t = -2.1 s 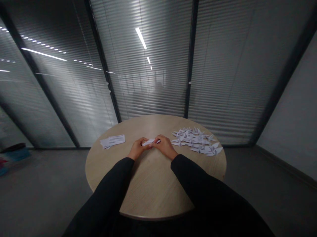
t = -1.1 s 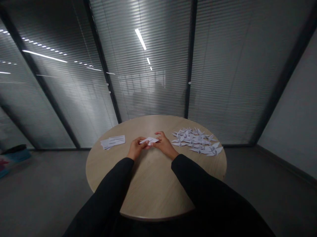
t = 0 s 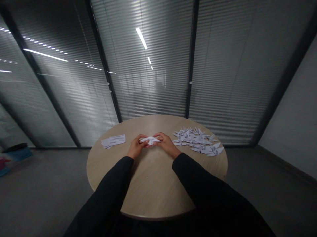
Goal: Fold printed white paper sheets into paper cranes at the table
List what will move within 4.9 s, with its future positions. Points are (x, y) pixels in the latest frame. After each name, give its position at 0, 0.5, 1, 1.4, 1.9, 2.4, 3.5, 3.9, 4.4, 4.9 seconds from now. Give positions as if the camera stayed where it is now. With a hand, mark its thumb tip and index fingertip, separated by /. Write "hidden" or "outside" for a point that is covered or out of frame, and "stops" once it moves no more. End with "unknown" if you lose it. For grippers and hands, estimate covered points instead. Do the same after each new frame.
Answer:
left hand: (149, 140)/(147, 137) (149, 140)/(147, 135) (150, 141)/(150, 135) (152, 147)/(155, 140) (152, 144)/(152, 143) (152, 143)/(152, 143) (150, 141)/(149, 141) stops

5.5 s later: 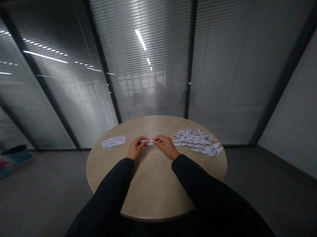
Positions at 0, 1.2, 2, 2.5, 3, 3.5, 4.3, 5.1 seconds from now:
right hand: (153, 142)/(152, 141) (154, 141)/(153, 143) (153, 142)/(153, 144) (150, 149)/(149, 146) (152, 147)/(150, 145) (152, 145)/(151, 144) (153, 143)/(155, 143) (153, 142)/(154, 143)

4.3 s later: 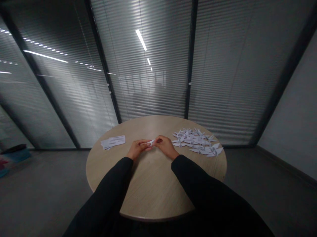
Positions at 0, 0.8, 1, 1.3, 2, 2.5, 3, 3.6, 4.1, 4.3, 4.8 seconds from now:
right hand: (153, 143)/(155, 143) (153, 143)/(153, 143) (153, 142)/(154, 144) (153, 143)/(154, 144) (154, 140)/(157, 136) (152, 144)/(155, 138) (153, 143)/(156, 137) (151, 145)/(152, 138) (152, 144)/(152, 139) (152, 144)/(152, 139) (153, 142)/(152, 142)

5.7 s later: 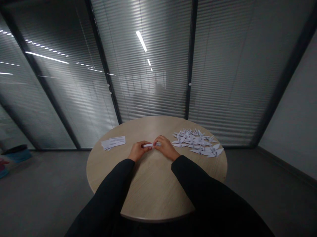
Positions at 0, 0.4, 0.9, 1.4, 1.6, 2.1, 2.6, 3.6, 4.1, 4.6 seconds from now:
left hand: (152, 149)/(151, 145) (152, 147)/(151, 141) (152, 146)/(149, 138) (152, 147)/(149, 139) (151, 146)/(149, 140) (149, 146)/(148, 143) (150, 144)/(148, 142) (149, 141)/(149, 141) (149, 144)/(148, 144) (152, 144)/(149, 144)

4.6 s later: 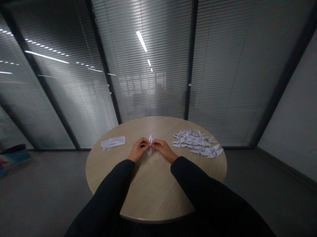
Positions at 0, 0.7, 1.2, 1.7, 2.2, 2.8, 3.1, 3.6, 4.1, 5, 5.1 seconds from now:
left hand: (152, 144)/(149, 144) (150, 144)/(149, 142) (152, 146)/(149, 144) (153, 148)/(150, 145) (154, 148)/(153, 147) (153, 147)/(153, 149) (154, 147)/(153, 150) (154, 147)/(153, 151) (155, 150)/(154, 151) (153, 149)/(152, 151) (151, 145)/(150, 148)

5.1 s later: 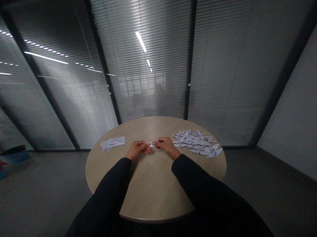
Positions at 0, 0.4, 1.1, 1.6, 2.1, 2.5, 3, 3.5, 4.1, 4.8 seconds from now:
partly folded white paper crane: (152, 145) (149, 147) (148, 146) (145, 142) (140, 140) (150, 151) (151, 148) (151, 148) (150, 145) (147, 142)
left hand: (151, 144)/(149, 147) (148, 141)/(146, 143) (146, 139)/(145, 141) (148, 140)/(149, 142) (141, 136)/(142, 138) (155, 148)/(154, 148) (156, 150)/(153, 150) (156, 151)/(153, 150) (154, 146)/(152, 149) (149, 143)/(150, 146)
right hand: (152, 144)/(154, 146) (149, 151)/(151, 151) (147, 150)/(149, 153) (146, 151)/(148, 153) (149, 146)/(149, 150) (151, 143)/(151, 144) (152, 143)/(149, 136) (153, 142)/(150, 139) (154, 140)/(152, 141) (151, 143)/(149, 145)

